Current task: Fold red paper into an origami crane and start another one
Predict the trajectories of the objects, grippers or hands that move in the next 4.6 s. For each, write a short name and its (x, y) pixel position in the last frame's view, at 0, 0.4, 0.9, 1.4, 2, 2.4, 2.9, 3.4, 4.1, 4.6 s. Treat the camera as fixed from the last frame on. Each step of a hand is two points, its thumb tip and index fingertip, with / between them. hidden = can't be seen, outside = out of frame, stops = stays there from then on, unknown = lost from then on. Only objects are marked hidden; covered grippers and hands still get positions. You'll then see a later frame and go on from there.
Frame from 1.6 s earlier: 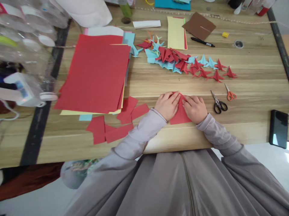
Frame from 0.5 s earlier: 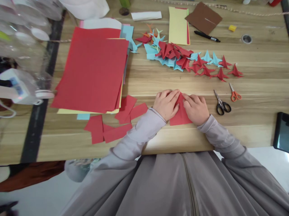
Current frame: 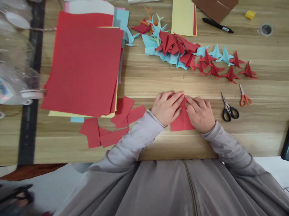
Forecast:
red origami paper square: (183, 117) (182, 116) (183, 116) (183, 116) (186, 114) (186, 113) (184, 111) (182, 113) stops
left hand: (181, 108)/(184, 96) (181, 109)/(186, 97) (181, 108)/(186, 96) (183, 108)/(188, 96) (184, 108)/(189, 96) (184, 107)/(186, 93) (175, 103)/(168, 91) (177, 104)/(176, 89) (177, 109)/(182, 106) (178, 110)/(183, 106)
right hand: (188, 109)/(184, 105) (187, 110)/(181, 102) (188, 110)/(183, 104) (188, 108)/(184, 103) (193, 115)/(194, 109) (193, 117)/(193, 108) (193, 112)/(193, 107) (187, 106)/(182, 98) stops

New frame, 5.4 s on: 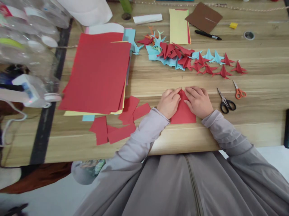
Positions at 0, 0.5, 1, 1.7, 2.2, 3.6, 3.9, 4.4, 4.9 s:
left hand: (180, 98)/(181, 100) (179, 99)/(181, 100) (179, 100)/(183, 96) (180, 99)/(182, 95) (181, 99)/(183, 95) (180, 100)/(182, 98) (179, 100)/(182, 98) (180, 100)/(184, 93) (180, 101)/(183, 94)

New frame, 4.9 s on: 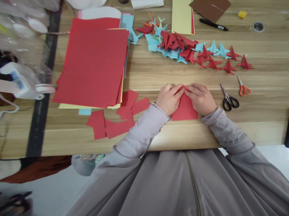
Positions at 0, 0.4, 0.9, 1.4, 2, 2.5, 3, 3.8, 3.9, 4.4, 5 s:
left hand: (181, 96)/(185, 90) (181, 96)/(185, 90) (181, 95)/(186, 90) (181, 95)/(186, 90) (181, 95)/(185, 90) (182, 95)/(185, 90) (182, 95)/(185, 90) (186, 103)/(186, 91) stops
right hand: (191, 96)/(182, 92) (191, 96)/(182, 92) (191, 97)/(183, 93) (190, 97)/(183, 93) (190, 97)/(182, 93) (190, 97)/(182, 93) (190, 97)/(183, 92) (190, 96)/(184, 93) (189, 94)/(184, 91) (183, 91)/(186, 80) (184, 92)/(183, 85)

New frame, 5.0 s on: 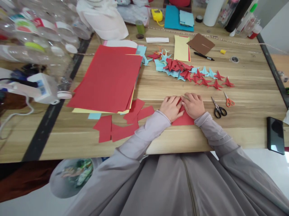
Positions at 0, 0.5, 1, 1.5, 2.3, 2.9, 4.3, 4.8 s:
left hand: (184, 110)/(183, 102) (184, 114)/(182, 102) (177, 119)/(176, 108) (178, 106)/(181, 103) (180, 107)/(183, 104) (180, 108)/(183, 104) (179, 108)/(184, 102) (180, 103)/(183, 103)
right hand: (182, 102)/(181, 97) (182, 102)/(181, 97) (183, 102)/(180, 97) (183, 102)/(181, 97) (186, 106)/(182, 101) (184, 106)/(182, 99) (192, 109)/(190, 106) (184, 106)/(182, 100)

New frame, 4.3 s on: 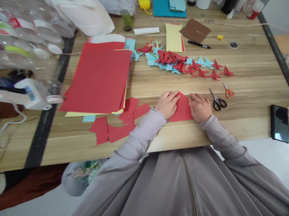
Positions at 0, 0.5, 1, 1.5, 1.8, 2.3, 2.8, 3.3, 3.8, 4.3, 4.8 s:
left hand: (176, 103)/(181, 97) (176, 98)/(180, 97) (177, 100)/(180, 97) (175, 102)/(177, 98) (173, 102)/(176, 99) (168, 110)/(170, 107) (176, 102)/(179, 98) (180, 104)/(181, 99) (180, 106)/(182, 101) (180, 103)/(181, 98) (180, 102)/(180, 97)
right hand: (190, 103)/(188, 100) (181, 101)/(178, 94) (178, 100)/(178, 92) (177, 101)/(178, 91) (176, 101)/(176, 92) (174, 103)/(176, 92) (174, 106)/(178, 91) (177, 106)/(179, 92) (189, 112)/(189, 103) (184, 96)/(188, 98) (185, 98)/(186, 99)

